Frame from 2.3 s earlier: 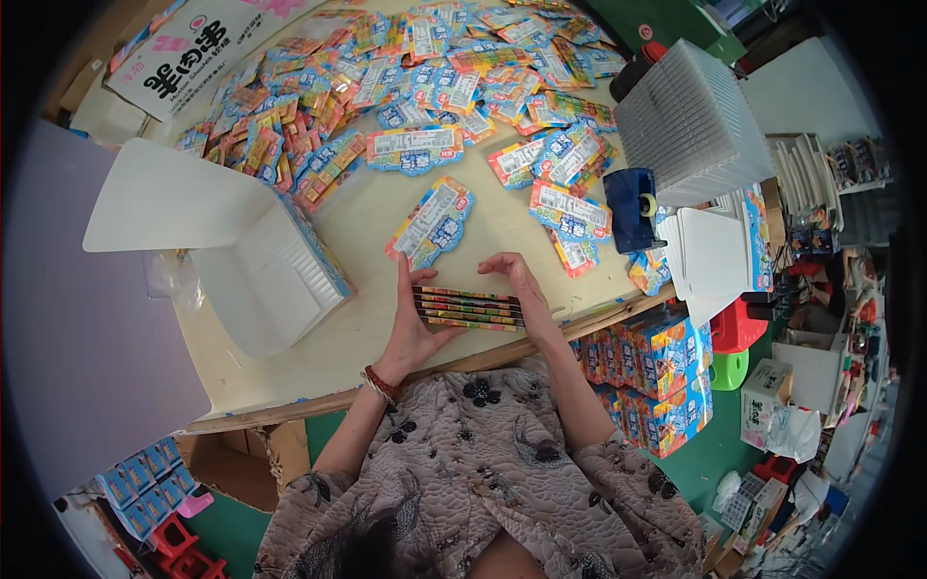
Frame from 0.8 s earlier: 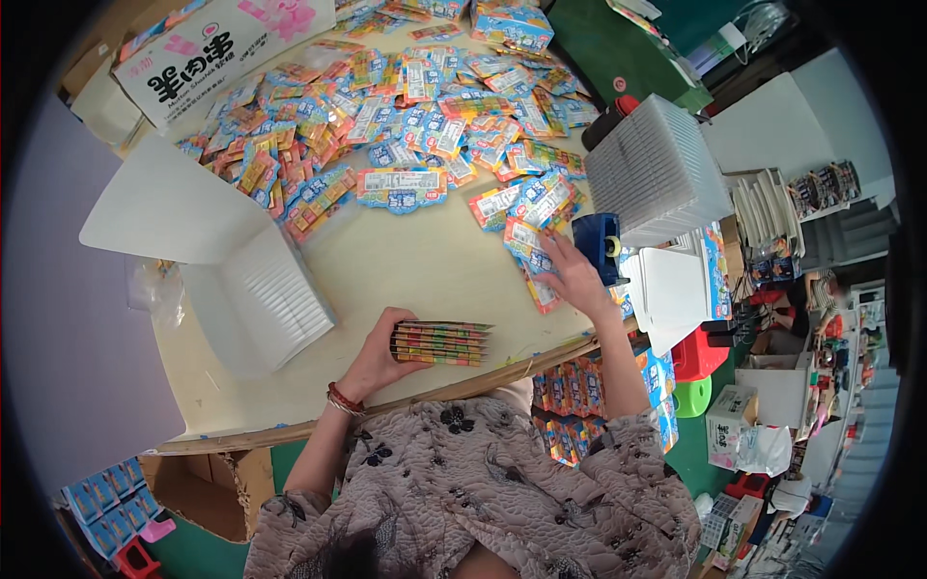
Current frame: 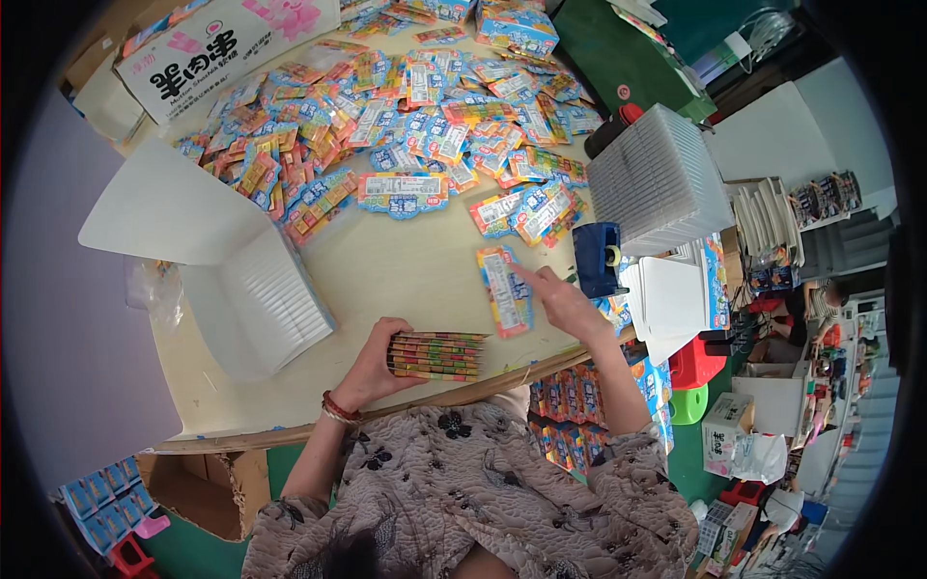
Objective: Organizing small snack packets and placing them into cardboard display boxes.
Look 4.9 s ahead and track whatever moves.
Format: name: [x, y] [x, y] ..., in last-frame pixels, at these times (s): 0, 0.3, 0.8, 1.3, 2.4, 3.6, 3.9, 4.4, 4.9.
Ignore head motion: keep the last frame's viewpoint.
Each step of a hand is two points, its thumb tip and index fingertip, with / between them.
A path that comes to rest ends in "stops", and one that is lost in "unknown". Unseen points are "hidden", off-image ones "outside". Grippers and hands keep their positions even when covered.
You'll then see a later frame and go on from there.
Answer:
stack of snack packets: [435, 356] [419, 361] [422, 354] [427, 341] [436, 333] [433, 341] [436, 338] [437, 345] [438, 327]
colorful snack packet: [504, 289] [481, 292] [426, 329] hidden hidden hidden hidden hidden hidden
colorful snack packet: [403, 193] [403, 193] [403, 193] [422, 300] hidden hidden hidden hidden hidden
left hand: [425, 380]/[411, 330] [410, 387]/[393, 337] [415, 374]/[387, 329] [426, 364]/[379, 303] [429, 374]/[374, 288] [423, 381]/[390, 301] [422, 375]/[395, 298] [428, 377]/[402, 296] [427, 359]/[412, 290]
right hand: [549, 298]/[517, 266] [516, 287]/[476, 287] [416, 322]/[417, 311] [458, 277]/[440, 262] [488, 303]/[471, 297] [476, 332]/[463, 306] [476, 329]/[473, 293] [480, 385]/[460, 303] [471, 357]/[461, 286]

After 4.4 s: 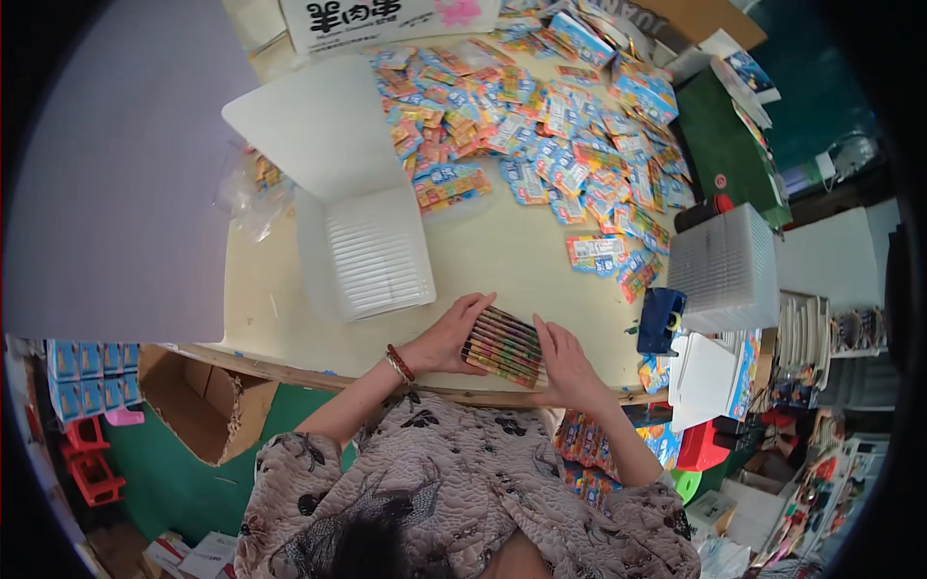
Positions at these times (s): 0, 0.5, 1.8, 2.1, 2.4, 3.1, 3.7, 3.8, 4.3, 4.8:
stack of snack packets: [504, 346] [506, 332] [388, 265] [384, 267] [395, 272] [395, 278] [412, 283] [418, 278] [377, 269] [377, 269]
left hand: [485, 372]/[491, 293] [491, 356]/[504, 290] [391, 304]/[376, 230] [384, 308]/[364, 220] [383, 314]/[375, 233] [371, 302]/[390, 221] [385, 314]/[383, 221] [389, 327]/[392, 222] [346, 330]/[349, 234] [463, 310]/[458, 245]
right hand: [528, 394]/[539, 316] [529, 367]/[544, 301] [443, 273]/[437, 270] [433, 277]/[425, 276] [430, 284]/[429, 268] [428, 281]/[428, 281] [437, 280]/[437, 254] [452, 251]/[467, 219] [469, 227]/[488, 200] [571, 207]/[595, 172]

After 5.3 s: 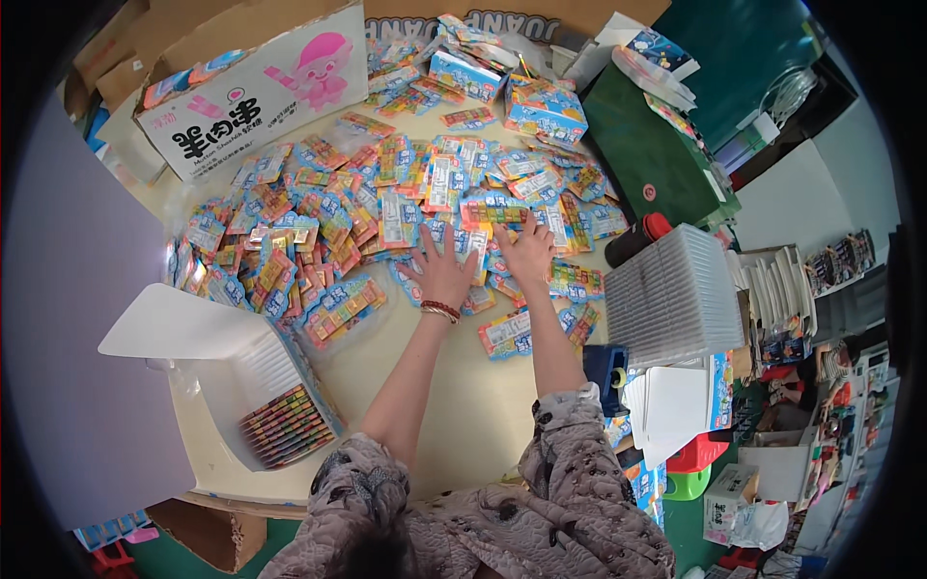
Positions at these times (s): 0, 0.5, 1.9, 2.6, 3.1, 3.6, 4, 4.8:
stack of snack packets: hidden hidden [481, 349] [493, 407] [443, 458] [438, 454] stops
colorful snack packet: [508, 334] [508, 334] [508, 334] [508, 334] [508, 334] [508, 334] [543, 407] [544, 412]
bunch of loose snack packets: [478, 253] [467, 327] hidden hidden hidden hidden hidden hidden
left hand: [476, 255]/[446, 228] [464, 344]/[449, 303] [469, 358]/[433, 329] [447, 401]/[447, 360] [402, 476]/[413, 449] [407, 467]/[413, 435] [395, 471]/[405, 418] [428, 466]/[393, 401]
right hand: [496, 230]/[532, 216] [503, 317]/[527, 308] [479, 337]/[512, 315] [509, 398]/[492, 364] [439, 442]/[455, 447] [476, 470]/[470, 431] [468, 461]/[468, 429] [497, 450]/[469, 428]

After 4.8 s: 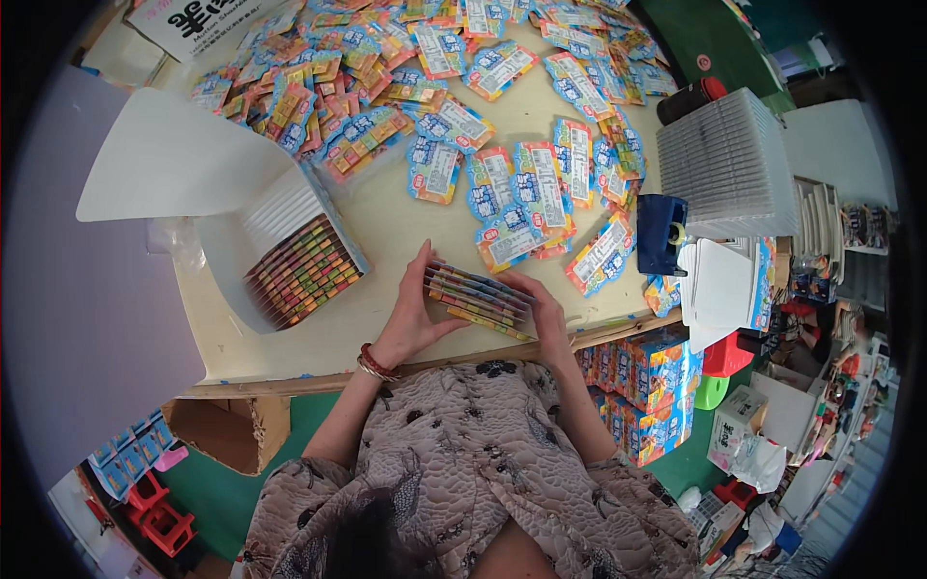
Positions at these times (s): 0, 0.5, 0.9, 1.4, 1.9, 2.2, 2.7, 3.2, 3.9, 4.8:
stack of snack packets: [478, 300] [469, 300] [462, 310] [465, 311] [469, 317] [476, 322] [470, 321] [466, 330] [465, 329] [458, 328]
pair of snack packets: hidden hidden [544, 193] [543, 184] [546, 208] [558, 214] [552, 289] [539, 316] hidden hidden
colorful snack packet: hidden hidden hidden hidden hidden hidden [476, 238] [476, 238] [459, 247] [461, 184]
left hand: [464, 322]/[427, 240] [459, 324]/[428, 260] [454, 328]/[428, 284] [452, 332]/[439, 297] [452, 333]/[443, 298] [453, 336]/[446, 300] [449, 341]/[447, 302] [443, 350]/[444, 308] [436, 350]/[438, 300] [444, 348]/[441, 300]
right hand: [549, 299]/[513, 275] [524, 285]/[505, 282] [508, 288]/[495, 294] [527, 203]/[558, 161] [478, 237]/[540, 196] [531, 260]/[553, 213] [564, 330]/[578, 304] [556, 330]/[548, 303] [503, 248]/[464, 228] [424, 236]/[450, 169]

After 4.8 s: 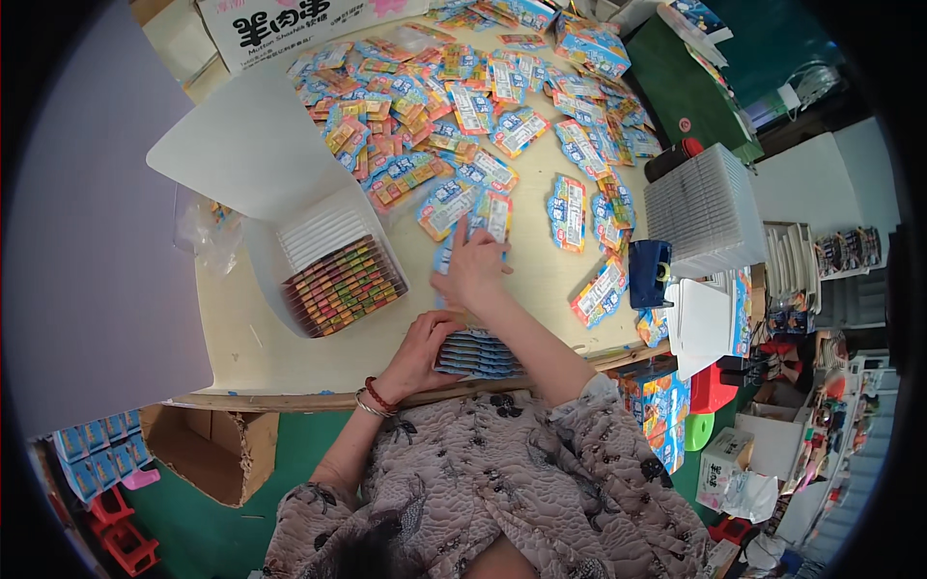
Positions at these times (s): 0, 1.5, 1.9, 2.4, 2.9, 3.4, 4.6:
stack of snack packets: [475, 355] [490, 328] [497, 328] [490, 316] [481, 344] [290, 213] [307, 231]
left hand: [459, 375]/[462, 327] [476, 370]/[452, 278] [474, 365]/[453, 278] [468, 357]/[454, 275] [454, 373]/[456, 319] [288, 254]/[258, 188] [314, 257]/[293, 193]
right hand: [443, 274]/[472, 215] [547, 313]/[527, 285] [540, 320]/[538, 288] [514, 358]/[526, 276] [513, 363]/[519, 299] [347, 236]/[325, 154] [343, 236]/[321, 183]

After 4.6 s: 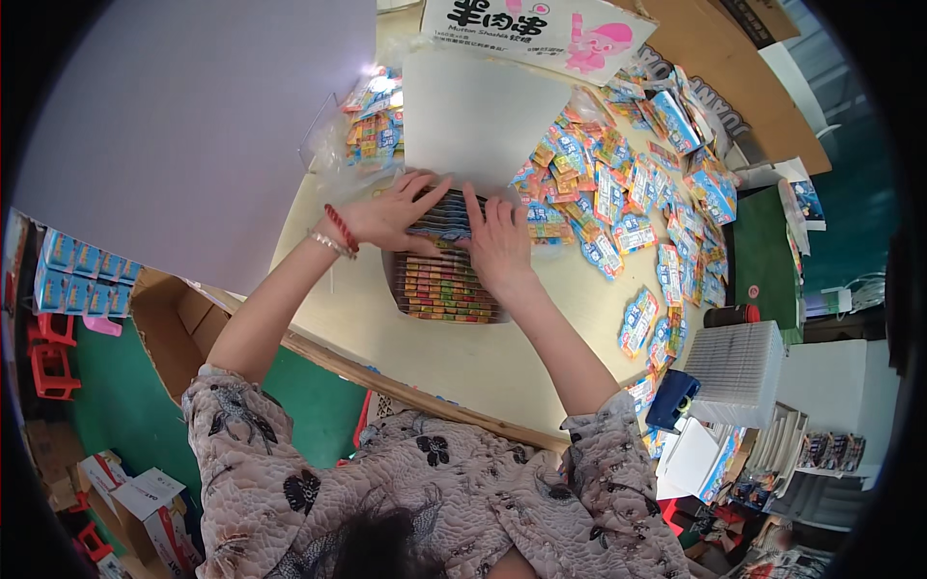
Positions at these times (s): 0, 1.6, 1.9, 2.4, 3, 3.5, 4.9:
cardboard display box with lid: [449, 249] [566, 335] [568, 335] [560, 339] [564, 338] [561, 326] [561, 319]
stack of snack packets: [446, 221] [592, 324] stops
left hand: [430, 244]/[445, 179] [497, 297]/[513, 269] [487, 316]/[527, 287] [509, 306]/[526, 291] [516, 314]/[535, 294] [544, 398]/[561, 385] [558, 245]/[564, 220]
right hand: [461, 241]/[472, 186] [599, 278]/[594, 257] [585, 300]/[583, 291] [560, 296]/[557, 282] [609, 292]/[609, 289] [594, 381]/[596, 375] [612, 291]/[609, 294]

